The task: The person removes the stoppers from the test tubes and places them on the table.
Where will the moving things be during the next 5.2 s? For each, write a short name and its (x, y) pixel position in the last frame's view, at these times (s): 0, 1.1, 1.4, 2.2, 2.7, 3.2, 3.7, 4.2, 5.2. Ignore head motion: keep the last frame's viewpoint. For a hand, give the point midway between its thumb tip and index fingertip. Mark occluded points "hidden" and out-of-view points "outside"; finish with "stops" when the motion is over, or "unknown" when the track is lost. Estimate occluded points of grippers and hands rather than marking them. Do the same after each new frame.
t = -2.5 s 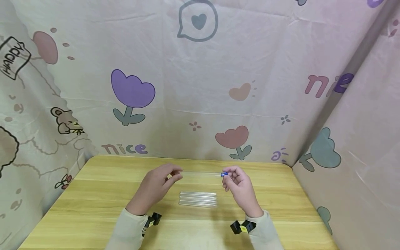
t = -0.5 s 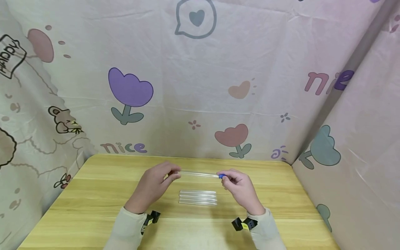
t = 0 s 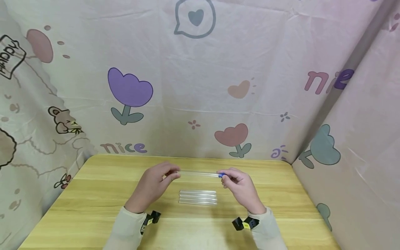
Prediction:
clear test tube: (199, 174) (200, 172) (199, 173) (201, 173) (200, 172) (201, 172) (203, 178) (200, 185) (200, 187)
blue stopper: (221, 175) (222, 174) (222, 175) (222, 175) (222, 174) (225, 172) (226, 173) (239, 173) (240, 188)
left hand: (175, 176) (176, 175) (176, 176) (177, 175) (176, 175) (176, 174) (180, 179) (180, 183) (181, 185)
right hand: (215, 177) (217, 176) (217, 177) (221, 177) (221, 176) (219, 174) (220, 175) (233, 173) (235, 183)

